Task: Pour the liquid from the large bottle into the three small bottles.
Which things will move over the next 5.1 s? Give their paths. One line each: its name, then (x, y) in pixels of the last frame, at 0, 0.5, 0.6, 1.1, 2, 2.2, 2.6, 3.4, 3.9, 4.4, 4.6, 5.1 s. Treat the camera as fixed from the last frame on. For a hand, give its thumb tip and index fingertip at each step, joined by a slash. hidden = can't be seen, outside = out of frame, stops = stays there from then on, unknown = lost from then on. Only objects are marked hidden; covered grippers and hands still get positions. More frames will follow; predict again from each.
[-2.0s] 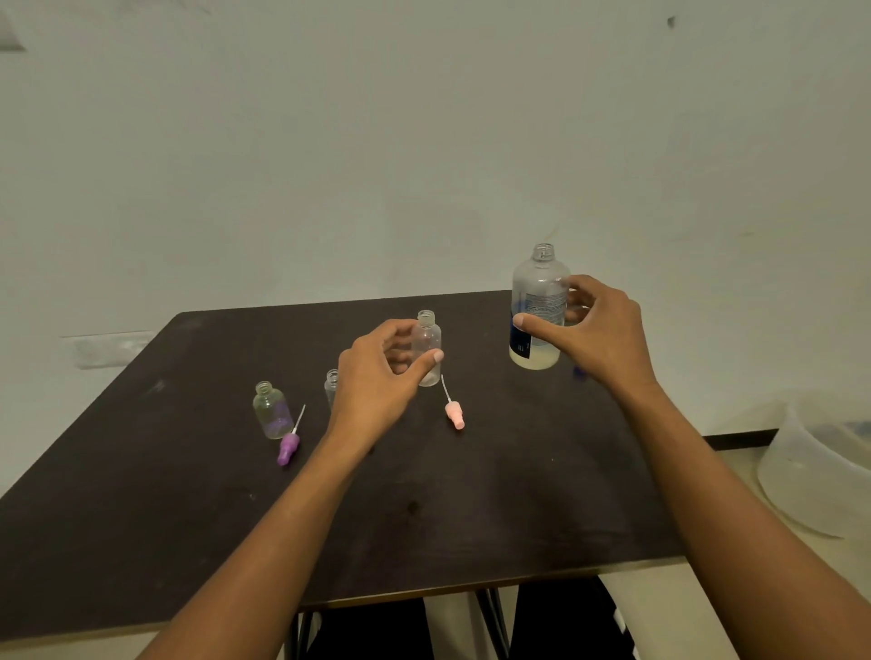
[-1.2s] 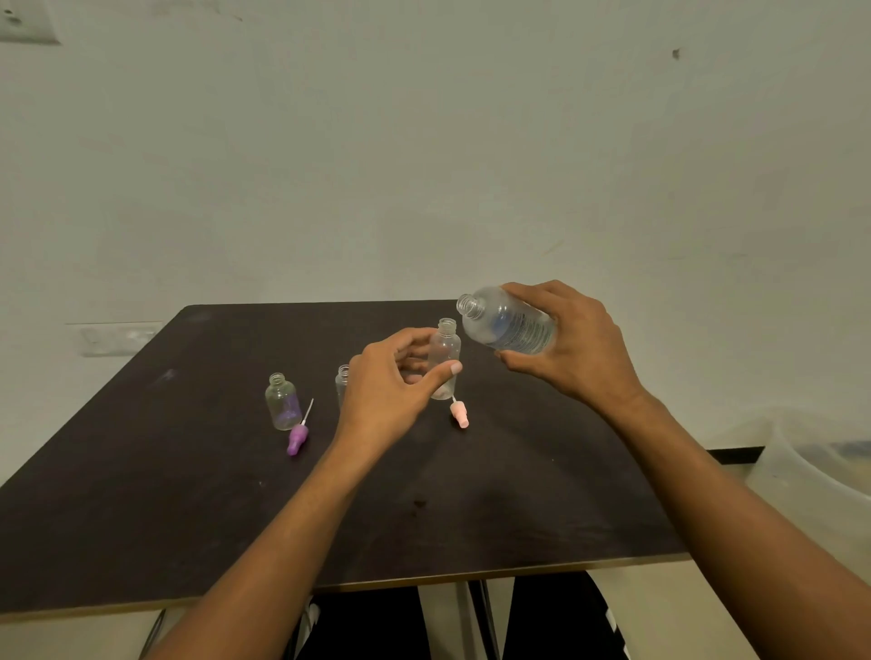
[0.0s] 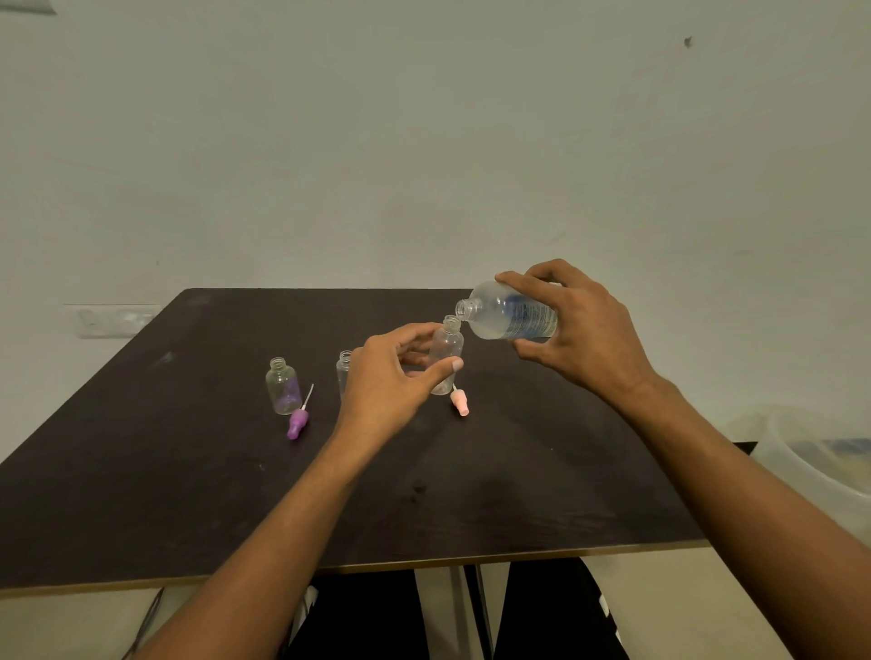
right hand: (517, 337)/(507, 274) (521, 336)/(508, 271) (523, 335)/(509, 270) (524, 332)/(512, 267) (528, 333)/(515, 269) stops

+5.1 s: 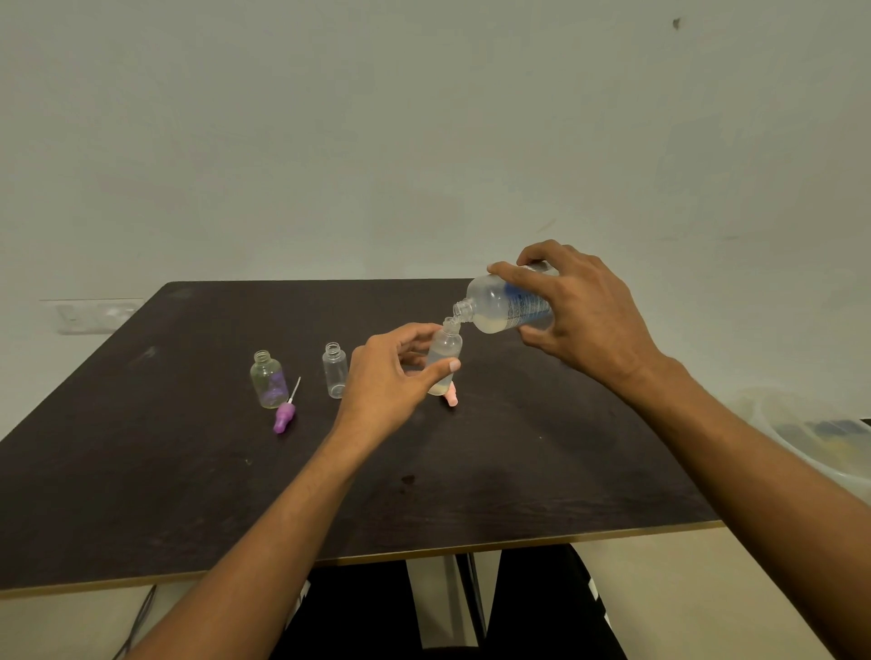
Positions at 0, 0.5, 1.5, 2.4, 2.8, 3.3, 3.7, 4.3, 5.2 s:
large clear bottle with blue label: (508, 302) (507, 311) (541, 320) (560, 337) (566, 337) (555, 340) (543, 348) (534, 363) (545, 304)
small clear bottle: (444, 357) (443, 356) (434, 358) (423, 362) stops
small clear bottle: (335, 370) (335, 370) (335, 370) (335, 370) (335, 370) (335, 370) (335, 370) (334, 370) (413, 322)
left hand: (458, 361)/(441, 325) (458, 361)/(444, 325) (446, 364)/(431, 334) (431, 368)/(419, 346) (431, 372)/(417, 347) (351, 341)/(335, 313) (352, 367)/(317, 334) (345, 375)/(328, 356) (429, 328)/(409, 300)
right hand: (522, 323)/(503, 262) (517, 336)/(501, 274) (529, 330)/(544, 293) (549, 346)/(567, 303) (553, 348)/(573, 304) (543, 351)/(562, 301) (531, 362)/(549, 309) (523, 381)/(540, 323) (530, 321)/(551, 259)

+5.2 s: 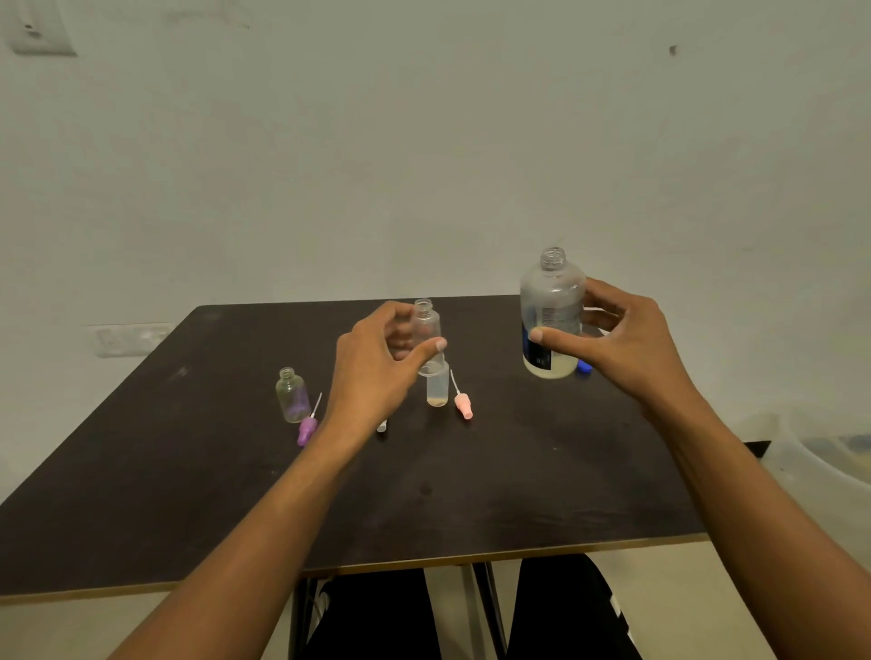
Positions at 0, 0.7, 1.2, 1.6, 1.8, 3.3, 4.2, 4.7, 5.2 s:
large clear bottle with blue label: (551, 317) (528, 307) (522, 310) (523, 315) stops
small clear bottle: (427, 337) (458, 343) (457, 348) (458, 358) (459, 360) (465, 368) stops
left hand: (443, 342)/(423, 317) (476, 349)/(458, 314) (473, 356)/(456, 319) (475, 364)/(458, 329) (476, 366)/(459, 332) (482, 376)/(462, 341) stops
right hand: (538, 333)/(555, 275) (527, 339)/(525, 271) (528, 336)/(520, 269) (534, 339)/(520, 274) stops

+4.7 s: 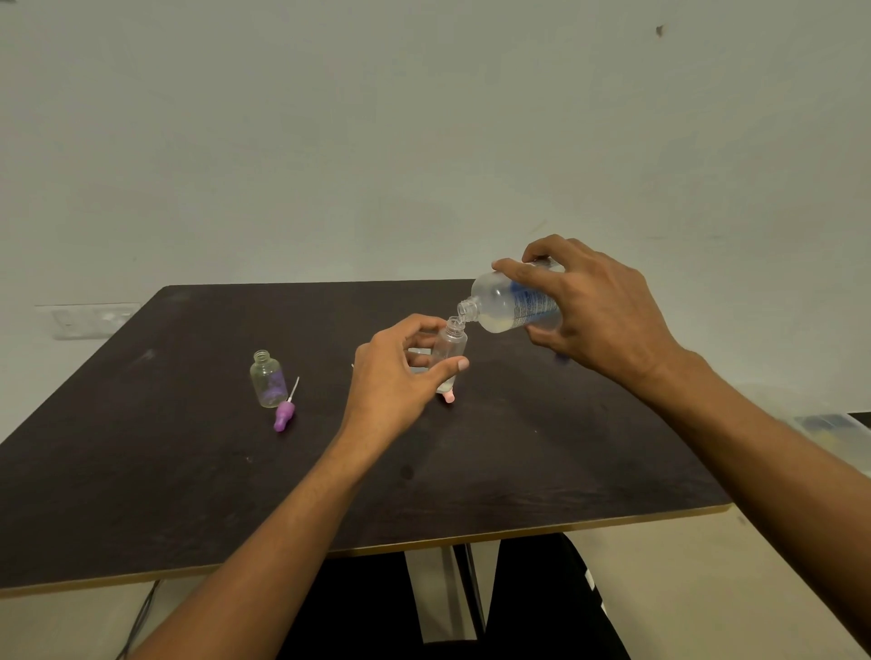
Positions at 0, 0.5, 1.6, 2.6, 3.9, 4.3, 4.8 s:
large clear bottle with blue label: (513, 299) (512, 301) (514, 301) (516, 305) (523, 328) (539, 320) (547, 336)
small clear bottle: (449, 354) (448, 357) (450, 358) (452, 362) (449, 352) (448, 352) (370, 354)
left hand: (466, 361)/(444, 324) (467, 363)/(447, 324) (468, 364)/(449, 327) (470, 366)/(447, 330) (466, 358)/(444, 323) (463, 358)/(442, 324) (382, 359)/(367, 332)
right hand: (532, 320)/(511, 256) (533, 320)/(511, 256) (541, 322)/(517, 258) (538, 325)/(515, 262) (511, 359)/(517, 294) (526, 332)/(544, 292) (536, 345)/(551, 299)

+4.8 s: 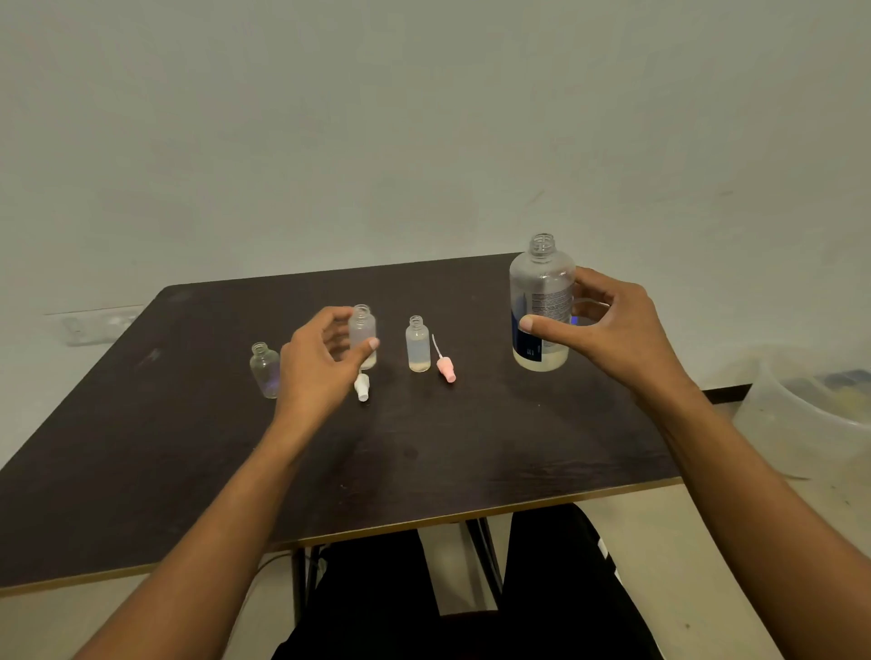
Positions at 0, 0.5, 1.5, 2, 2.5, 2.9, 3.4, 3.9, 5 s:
large clear bottle with blue label: (540, 306) (542, 327) (524, 341) (494, 357) (508, 349) (518, 314) (533, 299) (522, 301) (520, 297)
small clear bottle: (363, 337) (336, 351) stops
small bottle with purple label: (267, 370) (267, 370) (267, 370) (267, 371) (249, 359) (343, 318) (453, 344) (455, 349) (454, 356)
left hand: (377, 342)/(360, 316) (346, 356)/(331, 336) (282, 333)/(258, 301) (279, 380)/(253, 353) (261, 365)/(237, 342) (364, 330)/(340, 300) (464, 356)/(447, 315) (468, 360)/(450, 319) (467, 366)/(446, 328)
right hand: (529, 317)/(543, 268) (530, 344)/(546, 287) (513, 361)/(525, 298) (483, 382)/(495, 311) (499, 374)/(510, 303) (505, 339)/(521, 263) (528, 335)/(528, 262) (528, 333)/(516, 258) (536, 325)/(516, 255)

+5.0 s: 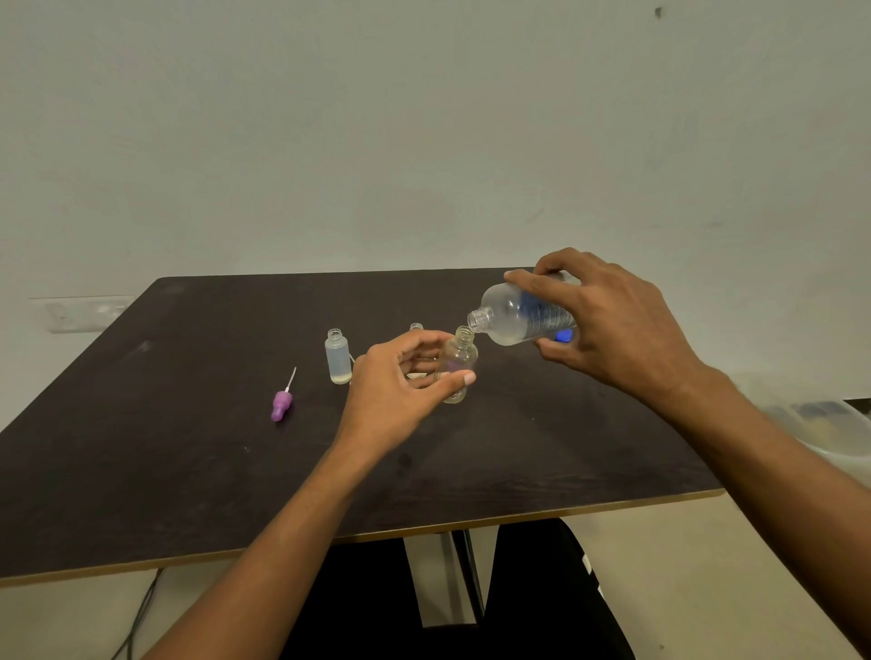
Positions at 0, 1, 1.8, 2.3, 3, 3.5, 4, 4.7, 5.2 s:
right hand: (538, 340)/(523, 271) (543, 335)/(524, 265) (543, 332)/(521, 262) (542, 333)/(521, 263) (543, 332)/(519, 262) (546, 326)/(517, 261) (546, 322)/(515, 261) stops

